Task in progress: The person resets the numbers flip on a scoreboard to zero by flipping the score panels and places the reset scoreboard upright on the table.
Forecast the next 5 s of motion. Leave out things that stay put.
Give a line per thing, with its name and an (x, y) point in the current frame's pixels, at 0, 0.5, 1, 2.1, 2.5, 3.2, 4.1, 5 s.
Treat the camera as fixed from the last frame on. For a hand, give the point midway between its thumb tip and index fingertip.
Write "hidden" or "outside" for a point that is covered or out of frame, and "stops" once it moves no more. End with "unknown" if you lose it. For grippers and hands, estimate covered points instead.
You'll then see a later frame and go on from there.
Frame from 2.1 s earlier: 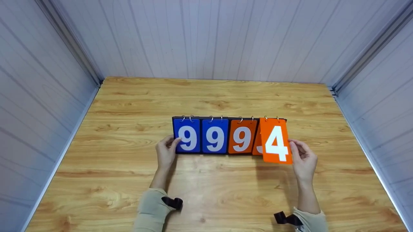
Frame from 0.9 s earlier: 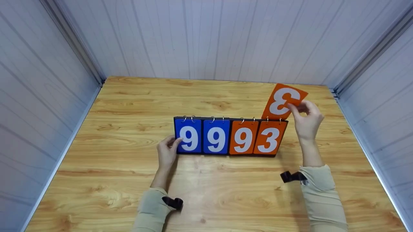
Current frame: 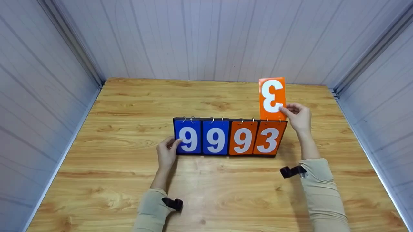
orange number 3 card: (269, 139) (269, 139) (269, 139) (268, 139) (268, 140) (268, 142) (282, 141) (284, 106)
right hand: (280, 106) (279, 107) (286, 116) (274, 140) (274, 142) (278, 144) (291, 136) (292, 103)

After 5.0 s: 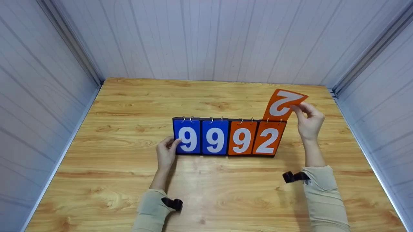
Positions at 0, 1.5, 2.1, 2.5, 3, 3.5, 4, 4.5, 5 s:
orange number 2 card: (268, 139) (268, 139) (268, 139) (268, 139) (269, 139) (269, 141) (274, 144) (280, 143) (278, 125)
right hand: (291, 103) (286, 125) (277, 136) (275, 136) (274, 137) (276, 142) (282, 142) (291, 141) (294, 126)

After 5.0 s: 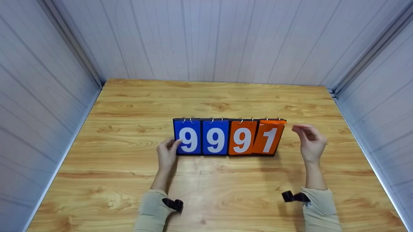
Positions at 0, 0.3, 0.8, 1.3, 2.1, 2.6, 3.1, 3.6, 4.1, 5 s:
orange number 2 card: (277, 123) (286, 110) (278, 99) hidden hidden hidden hidden hidden hidden hidden
orange number 1 card: (268, 140) (268, 140) (268, 140) (268, 140) (268, 140) (268, 140) (267, 139) (268, 142) (274, 143) (285, 109)
right hand: (294, 126) (293, 112) (285, 98) (283, 101) (283, 126) (276, 135) (274, 139) (277, 142) (286, 143) (293, 111)

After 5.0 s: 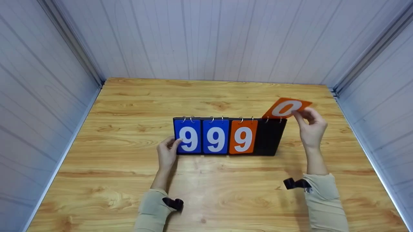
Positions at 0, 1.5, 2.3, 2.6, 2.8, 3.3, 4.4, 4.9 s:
right hand: (294, 110) (278, 106) (279, 128) (266, 133) (259, 136) (249, 139) (253, 144) (260, 143)

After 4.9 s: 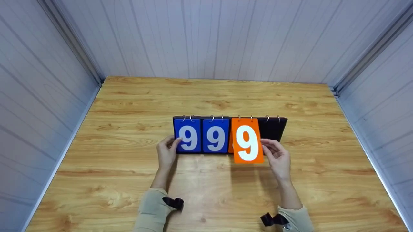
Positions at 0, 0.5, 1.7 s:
orange number 9 card: (247, 140) (253, 123) hidden
right hand: (260, 142) (264, 123) unknown

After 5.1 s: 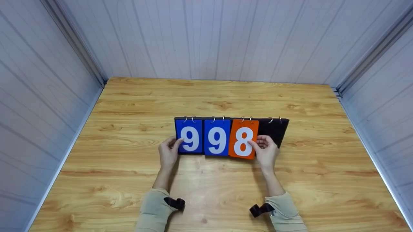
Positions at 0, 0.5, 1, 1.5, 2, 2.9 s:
orange number 8 card: (243, 140) (246, 142) (250, 141) (251, 121) (252, 101) hidden
right hand: (250, 138) (255, 139) (261, 140) (265, 124) (262, 100) unknown

